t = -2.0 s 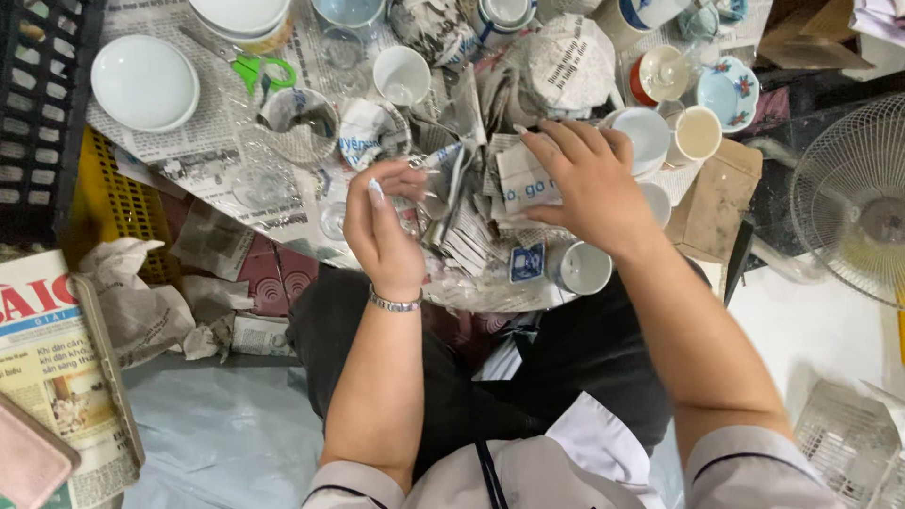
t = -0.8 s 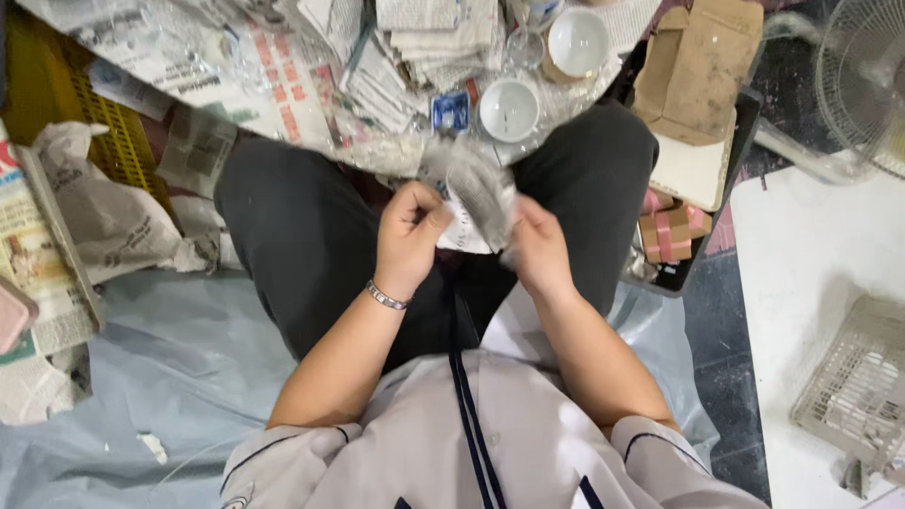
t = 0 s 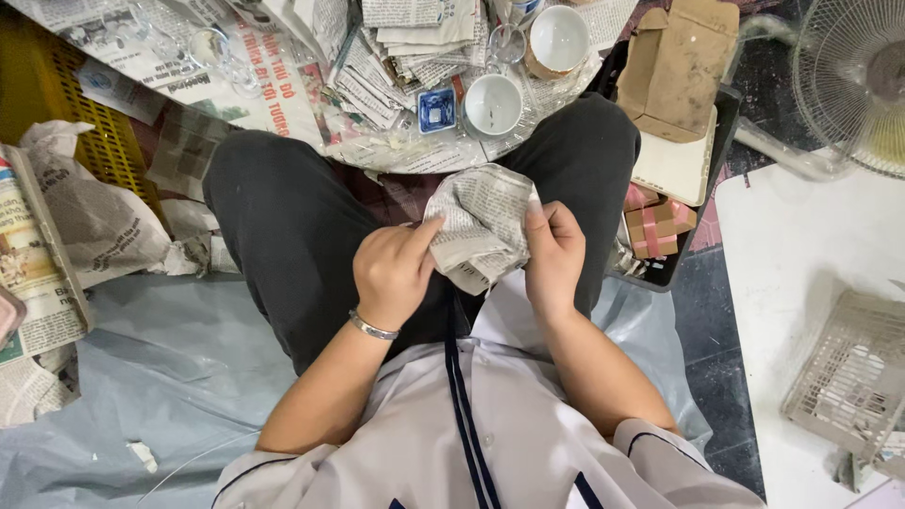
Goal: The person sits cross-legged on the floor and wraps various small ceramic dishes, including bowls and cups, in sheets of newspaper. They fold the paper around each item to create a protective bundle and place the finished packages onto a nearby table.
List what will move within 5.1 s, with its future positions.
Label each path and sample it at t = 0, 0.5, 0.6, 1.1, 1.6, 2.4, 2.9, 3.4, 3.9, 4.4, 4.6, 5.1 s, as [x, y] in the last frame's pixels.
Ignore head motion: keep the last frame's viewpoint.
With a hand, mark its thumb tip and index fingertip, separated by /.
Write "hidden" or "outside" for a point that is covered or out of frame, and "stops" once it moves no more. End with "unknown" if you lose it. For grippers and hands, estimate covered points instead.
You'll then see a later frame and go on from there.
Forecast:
newspaper sheet with blue headline: [481, 226] [461, 214] [468, 206] [458, 266] [453, 248] [554, 262] [606, 237] [571, 217] [555, 223] [542, 213] [528, 214] [523, 225]
left hand: [431, 244]/[437, 210] [393, 211]/[359, 177] [376, 207]/[344, 177] [410, 219]/[385, 185] [443, 236]/[419, 192] [457, 197]/[446, 163] [547, 293]/[554, 258] [538, 291]/[532, 288] [555, 272]/[586, 228] [575, 273]/[590, 200] [574, 277]/[584, 201] [576, 285]/[588, 206]
right hand: [535, 205]/[530, 230] [549, 203]/[532, 213] [551, 206]/[535, 215] [487, 262]/[481, 203] [494, 233]/[473, 226] [633, 217]/[621, 216] [626, 180]/[623, 184] [624, 173]/[621, 184] [629, 190]/[625, 194] [482, 323]/[477, 288] [552, 202]/[569, 171] [536, 13]/outside

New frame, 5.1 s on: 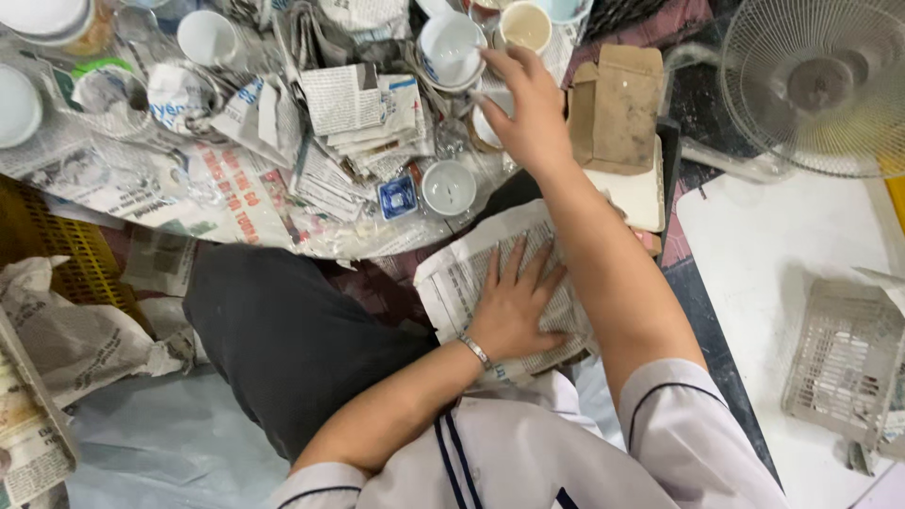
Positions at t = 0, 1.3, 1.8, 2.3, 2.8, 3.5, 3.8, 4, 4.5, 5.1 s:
newspaper sheet with blue headline: [502, 290] [504, 289] [542, 304] [508, 289] [503, 287] [492, 279] [510, 262] [512, 252] [500, 255] [508, 267]
blue and white ceramic cup: [452, 48] [532, 289] [512, 294] [517, 286] [512, 292] [509, 284] hidden hidden hidden hidden
left hand: [563, 342]/[560, 265] [519, 356]/[496, 252] [530, 339]/[512, 263] [523, 326]/[513, 255] [489, 359]/[493, 270] [497, 377]/[491, 364] [512, 336]/[508, 333] [523, 312]/[517, 307] [525, 336]/[525, 305] [519, 337]/[516, 322]
right hand: [482, 104]/[491, 56] [542, 326]/[554, 302] [685, 339]/[673, 320] [536, 344]/[541, 324] [535, 335]/[539, 318] [529, 326]/[531, 303] [525, 372]/[525, 310] [516, 330]/[525, 307] [537, 304]/[563, 291] [548, 277]/[538, 260]

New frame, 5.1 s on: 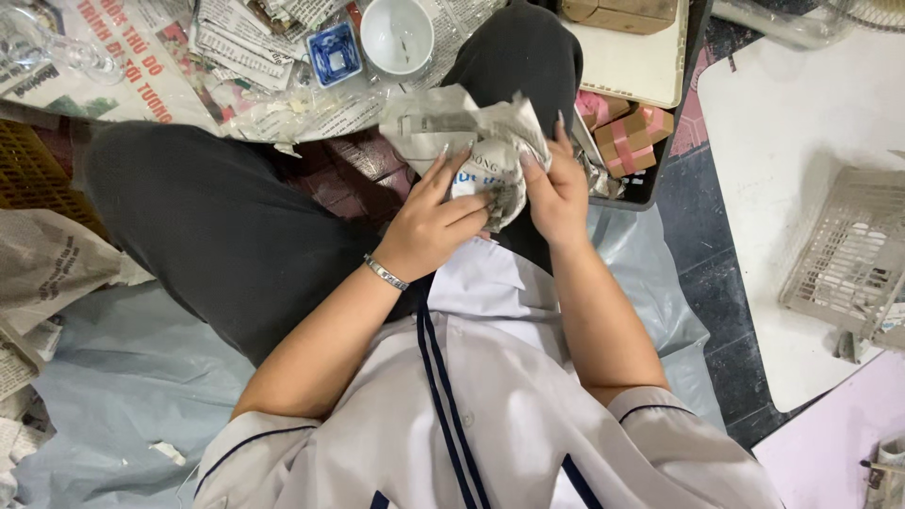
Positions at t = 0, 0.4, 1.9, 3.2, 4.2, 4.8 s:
newspaper sheet with blue headline: [474, 148] [474, 147] [511, 184] [493, 187] [466, 209] [377, 116]
left hand: [486, 232]/[482, 215] [461, 223]/[468, 226] [498, 192]/[514, 190] [491, 163]/[524, 177] [411, 157]/[427, 101] [377, 143]/[347, 88]
right hand: [521, 160]/[511, 140] [501, 253]/[499, 205] [483, 232]/[521, 196] [469, 267]/[485, 236] [474, 200]/[464, 175] [407, 63]/[374, 57]

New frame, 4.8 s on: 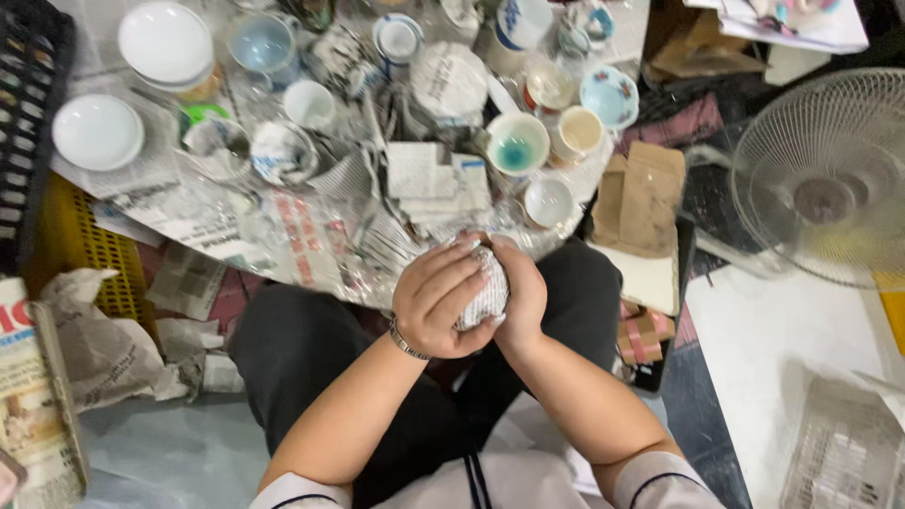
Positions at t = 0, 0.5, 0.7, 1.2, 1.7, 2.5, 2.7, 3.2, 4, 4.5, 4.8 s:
newspaper sheet with blue headline: [481, 287] [358, 8] [340, 14] [327, 28] stops
newspaper sheet with photo and black headline: [419, 171] [419, 171] [419, 171] [419, 171] [419, 171] [488, 247] [497, 286] [507, 346] [485, 359] [510, 399] [547, 404]
left hand: [492, 311]/[480, 274] [366, 241]/[346, 202] [346, 228]/[333, 198] [342, 215]/[332, 189] [326, 201]/[334, 179] [463, 257]/[466, 247] [480, 296]/[475, 303] [456, 372]/[446, 350] [424, 364]/[395, 336] [470, 405]/[464, 387] [495, 497]/[504, 470]
right hand: [503, 253]/[479, 246] [356, 17]/[362, 14] [340, 21]/[347, 14] [324, 52]/[319, 4] [454, 130]/[458, 82] [524, 250]/[533, 221] [515, 328]/[521, 268] [555, 349]/[527, 330] [538, 356]/[530, 350] [565, 347]/[546, 356] [607, 306]/[594, 324]

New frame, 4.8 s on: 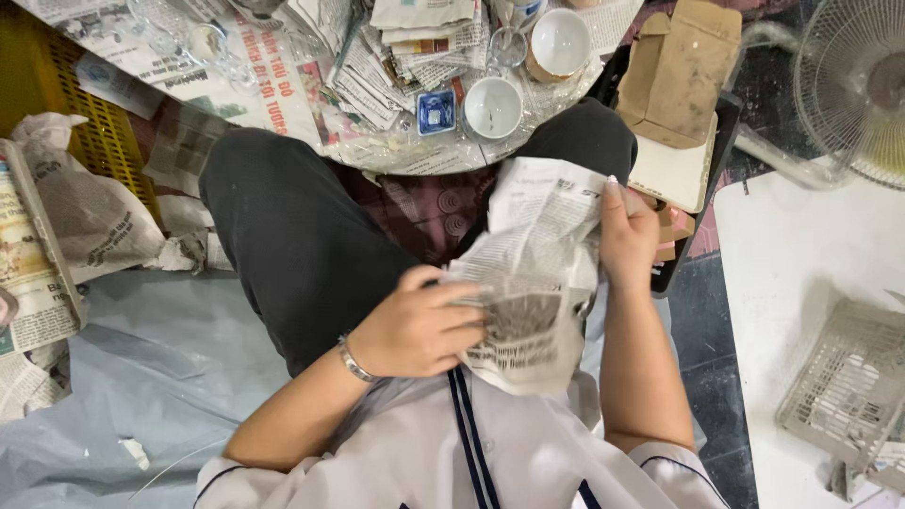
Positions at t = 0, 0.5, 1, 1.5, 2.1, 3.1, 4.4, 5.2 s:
newspaper sheet with photo and black headline: [530, 276] [551, 268] [548, 235] [549, 271] [551, 267] [555, 253] [544, 299] [567, 318]
small white saucer: hidden hidden hidden hidden outside outside [562, 265] outside
left hand: [466, 356]/[478, 333] [566, 294]/[574, 262] [567, 299]/[592, 249] [421, 216]/[429, 177] outside outside [534, 257]/[532, 230] outside
right hand: [612, 188]/[596, 208] [634, 177]/[629, 191] [542, 296]/[553, 278] [532, 272]/[566, 217] [540, 279]/[573, 239] [537, 256]/[560, 209] [605, 288]/[594, 282] [606, 285]/[599, 280]

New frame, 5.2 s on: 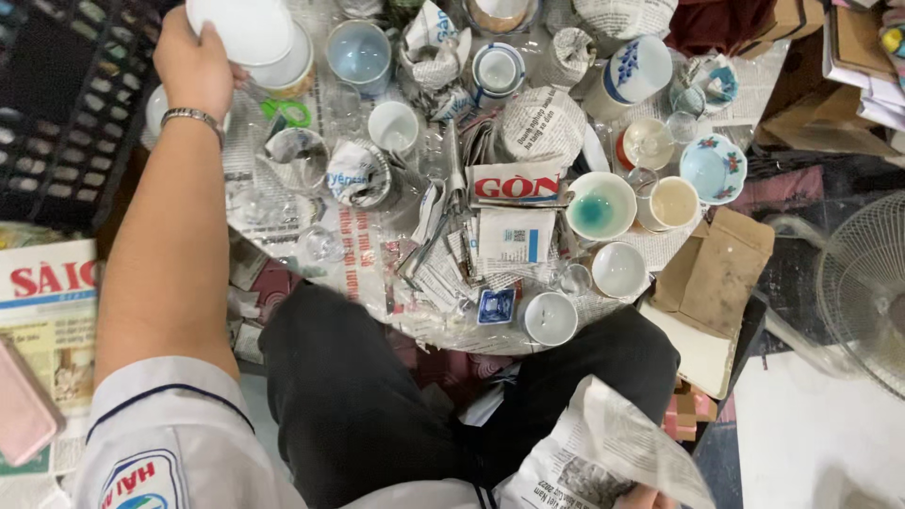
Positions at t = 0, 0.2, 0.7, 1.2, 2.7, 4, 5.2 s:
newspaper sheet with photo and black headline: [601, 455] [602, 444] [598, 447] [589, 444] [593, 413] [564, 443] [582, 423]
small white saucer: [240, 23] [235, 23] [246, 25] [288, 20] hidden hidden [592, 478]
left hand: [206, 24]/[208, 7] [207, 22]/[206, 8] [228, 36]/[222, 31] [299, 30]/[294, 28] [444, 234]/[435, 231] [565, 499]/[564, 488] [585, 504]/[572, 461]
right hand: [644, 428]/[636, 420] [651, 435]/[642, 429] [651, 431]/[642, 429] [647, 438]/[639, 439] [639, 425]/[643, 414] [598, 508]/[595, 481] outside/[620, 452]

